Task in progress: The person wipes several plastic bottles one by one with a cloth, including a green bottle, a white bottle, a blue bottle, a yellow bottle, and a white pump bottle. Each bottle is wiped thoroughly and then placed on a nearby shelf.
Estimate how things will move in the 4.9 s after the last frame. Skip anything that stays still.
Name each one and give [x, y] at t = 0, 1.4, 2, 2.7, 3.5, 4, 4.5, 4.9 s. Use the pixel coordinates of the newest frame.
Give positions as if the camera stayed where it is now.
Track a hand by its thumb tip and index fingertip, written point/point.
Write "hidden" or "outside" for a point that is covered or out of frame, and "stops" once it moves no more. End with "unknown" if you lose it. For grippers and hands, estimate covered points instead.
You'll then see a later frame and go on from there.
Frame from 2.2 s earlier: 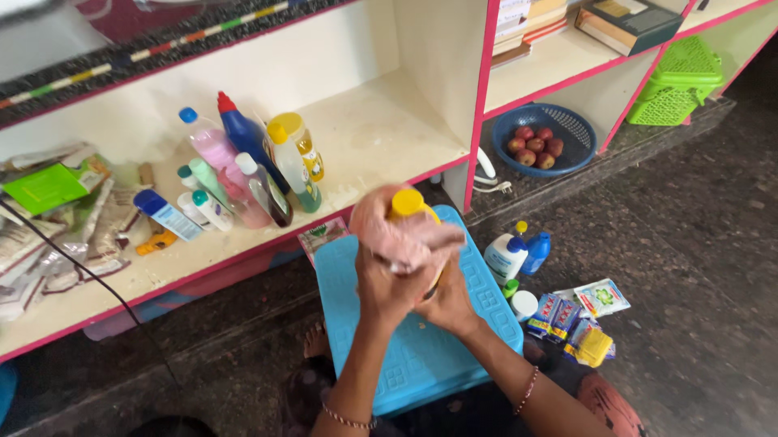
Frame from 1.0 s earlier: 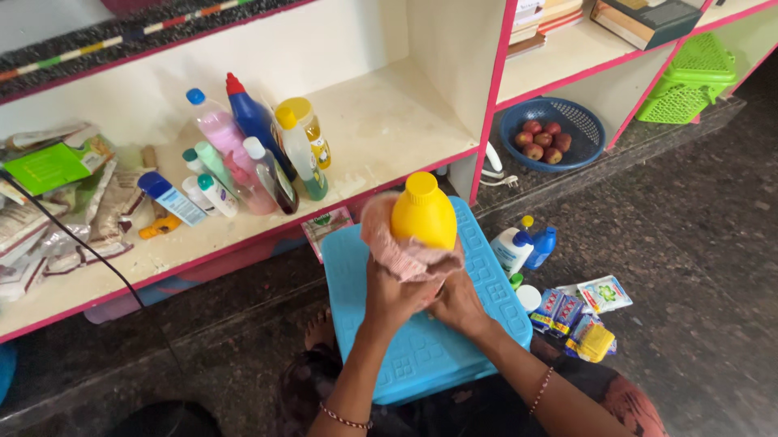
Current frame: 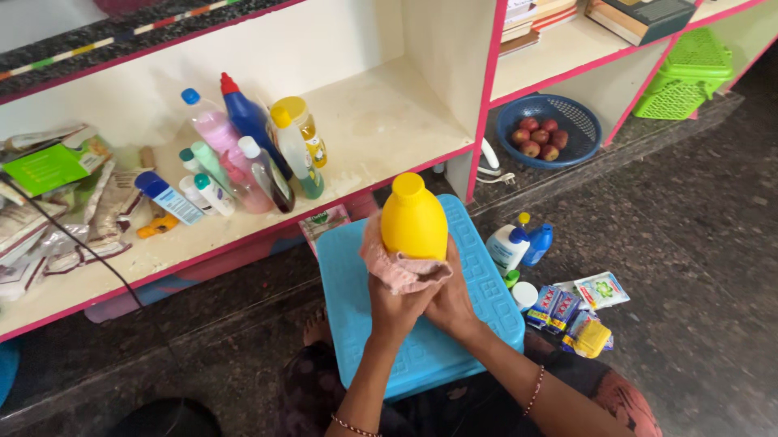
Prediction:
yellow plastic bottle: [415, 237] [409, 249] [403, 227] [399, 229] [400, 231] [406, 240] [394, 232] [387, 245]
pink cloth: [399, 265] [383, 198] [370, 223] [377, 257] [385, 272] [392, 173] [377, 270] [341, 223]
left hand: [449, 272]/[424, 244] [426, 224]/[401, 189] [433, 242]/[407, 221] [425, 259]/[403, 236] [433, 271]/[392, 243] [428, 194]/[393, 159] [425, 274]/[404, 251] [393, 252]/[379, 238]
right hand: [405, 285]/[426, 237] [405, 308]/[417, 237] [397, 295]/[417, 237] [392, 285]/[411, 236] [396, 287]/[410, 238] [383, 295]/[409, 237] [393, 298]/[412, 240] [406, 308]/[420, 241]

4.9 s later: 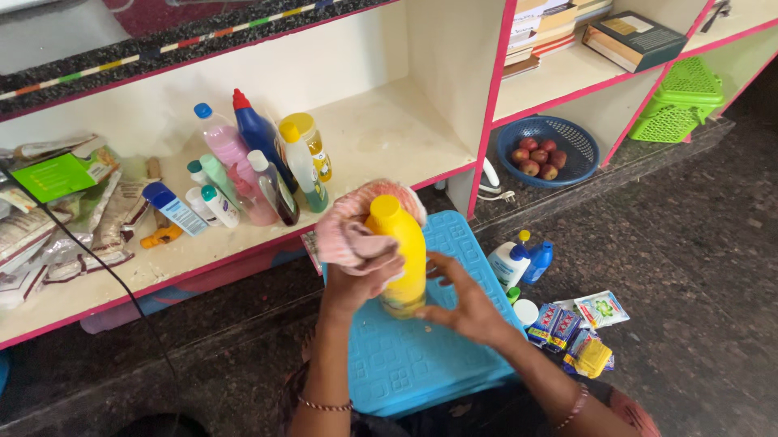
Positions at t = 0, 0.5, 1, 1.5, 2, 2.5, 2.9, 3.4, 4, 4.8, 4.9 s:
yellow plastic bottle: [399, 255] [406, 252] [400, 254] [405, 270] [444, 271] [438, 249] [416, 256] [417, 271] [403, 258] [411, 271] [408, 271]
pink cloth: [356, 233] [385, 295] [370, 276] [369, 227] [388, 286] [409, 268] [404, 288] [404, 296] [402, 273] [406, 284] [404, 284]
left hand: [405, 261]/[391, 248] [427, 301]/[400, 276] [427, 286]/[398, 256] [420, 256]/[399, 234] [412, 304]/[408, 283] [463, 303]/[437, 267] [450, 312]/[428, 274] [431, 324]/[421, 271] [443, 309]/[430, 282] [425, 319]/[423, 254] [426, 320]/[421, 261]
right hand: [416, 316]/[430, 253] [400, 322]/[414, 256] [393, 318]/[412, 258] [389, 327]/[419, 265] [443, 278]/[466, 206] [421, 239]/[423, 214] [401, 213]/[420, 203] [392, 207]/[404, 206] [385, 192]/[397, 183] [391, 196]/[408, 190] [390, 194]/[406, 188]

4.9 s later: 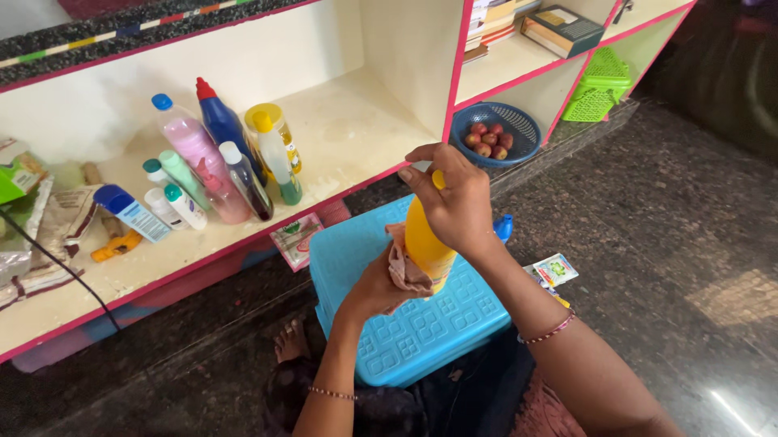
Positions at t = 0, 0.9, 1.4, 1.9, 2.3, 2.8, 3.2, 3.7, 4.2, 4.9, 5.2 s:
pink cloth: [405, 263] [396, 242] [403, 270] [400, 249] [402, 265] [398, 263] [389, 253] [398, 265] [392, 266] [397, 257] [395, 256]
left hand: [432, 294]/[417, 241] [456, 280]/[420, 233] [439, 298]/[414, 252] [454, 285]/[425, 257] [451, 289]/[417, 248] [442, 295]/[418, 242] [454, 272]/[409, 241] [437, 303]/[418, 243] [446, 293]/[422, 247] [447, 295]/[414, 240] [443, 290]/[419, 240]
right hand: [405, 168]/[418, 162] [397, 185]/[409, 183] [404, 174]/[420, 173] [402, 181]/[420, 178] [399, 191]/[418, 177] [407, 208]/[424, 199] [400, 191]/[422, 185] [413, 214]/[420, 190] [415, 213]/[433, 173] [417, 218]/[442, 169] [415, 229]/[430, 187]

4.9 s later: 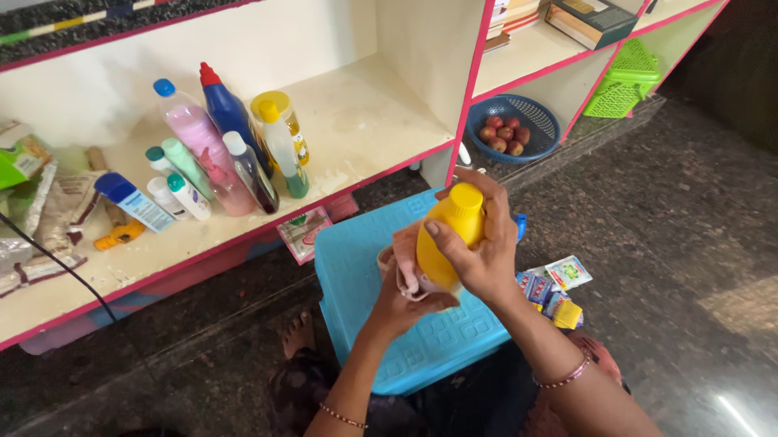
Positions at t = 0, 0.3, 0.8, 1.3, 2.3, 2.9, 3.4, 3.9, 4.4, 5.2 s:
yellow plastic bottle: [447, 240] [448, 232] [449, 238] [462, 238] [449, 230] [454, 213] [440, 217] [449, 229] [427, 222] [328, 109]
pink cloth: [408, 262] [406, 262] [405, 270] [411, 270] [404, 246] [404, 242] [393, 233] [388, 247] [359, 241] [353, 240]
left hand: [460, 305]/[427, 245] [457, 302]/[432, 246] [439, 318]/[426, 242] [448, 306]/[439, 246] [469, 284]/[428, 237] [463, 283]/[428, 234] [464, 275]/[441, 243] [382, 258]/[386, 255] [337, 244]/[345, 238] [348, 246]/[340, 239]
right hand: [434, 227]/[464, 174] [431, 239]/[450, 192] [434, 244]/[445, 204] [452, 247]/[446, 203] [422, 230]/[451, 195] [425, 222]/[462, 179] [409, 235]/[460, 184] [433, 223]/[480, 179] [412, 235]/[475, 154] [332, 110]/[357, 52]

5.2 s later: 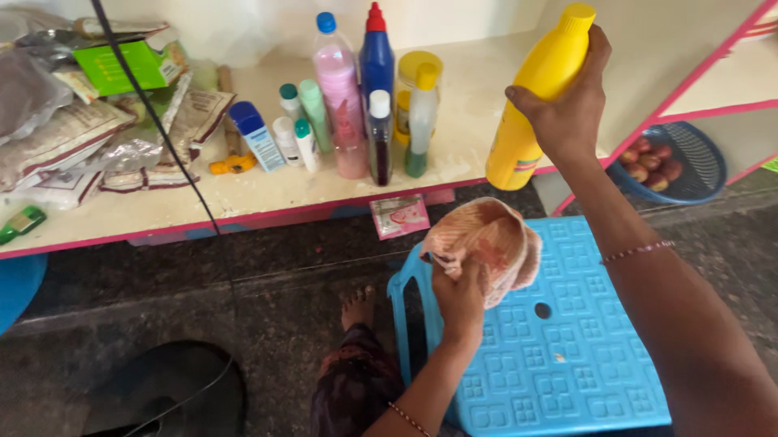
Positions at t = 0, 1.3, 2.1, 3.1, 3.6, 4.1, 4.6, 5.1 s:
yellow plastic bottle: [539, 100] [455, 73] [482, 80] stops
pink cloth: [483, 249] [482, 241] [488, 242] [486, 245] [491, 244] [492, 246] [618, 266] [550, 257]
white pump bottle with blue top: hidden hidden [607, 257] [588, 270] [715, 195] [694, 325] [670, 308] [642, 298]
left hand: [476, 254]/[465, 242] [490, 257]/[484, 252] [480, 255]/[471, 242] [478, 252]/[465, 241] [481, 252]/[470, 239] [479, 258]/[477, 246] [628, 327]/[627, 296] [584, 305]/[566, 274]
right hand: [515, 95]/[588, 29] [461, 48]/[499, 35] [639, 169]/[645, 174] [606, 259]/[600, 252] [748, 179]/[759, 163] [728, 262]/[744, 228] [649, 303]/[659, 252] [669, 290]/[665, 247]

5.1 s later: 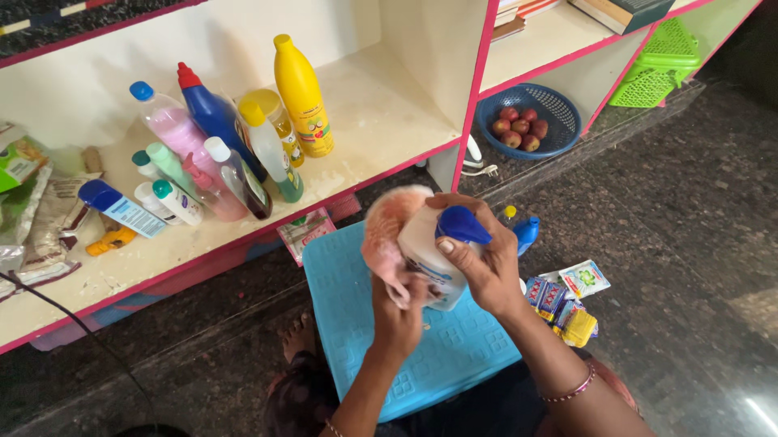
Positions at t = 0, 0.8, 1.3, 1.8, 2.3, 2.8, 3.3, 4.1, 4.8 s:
pink cloth: [389, 239] [397, 251] [412, 256] [404, 239] [423, 281] [427, 266] [410, 286] [428, 256] [411, 264]
white pump bottle with blue top: [435, 252] [432, 249] [446, 242] [439, 256] [455, 267] [446, 267] [443, 274] [446, 245] [447, 259]
left hand: [423, 270]/[410, 249] [465, 291]/[443, 263] [452, 293]/[440, 273] [451, 300]/[420, 238] [463, 310]/[430, 246] [482, 298]/[457, 262] [453, 318]/[430, 240] [476, 287]/[456, 257] [460, 307]/[423, 233]
right hand: [441, 240]/[443, 207] [417, 258]/[433, 221] [426, 239]/[437, 207] [431, 275]/[438, 219] [442, 283]/[436, 240] [443, 284]/[427, 237] [434, 263]/[433, 228] [457, 246]/[430, 210] [455, 234]/[438, 209]

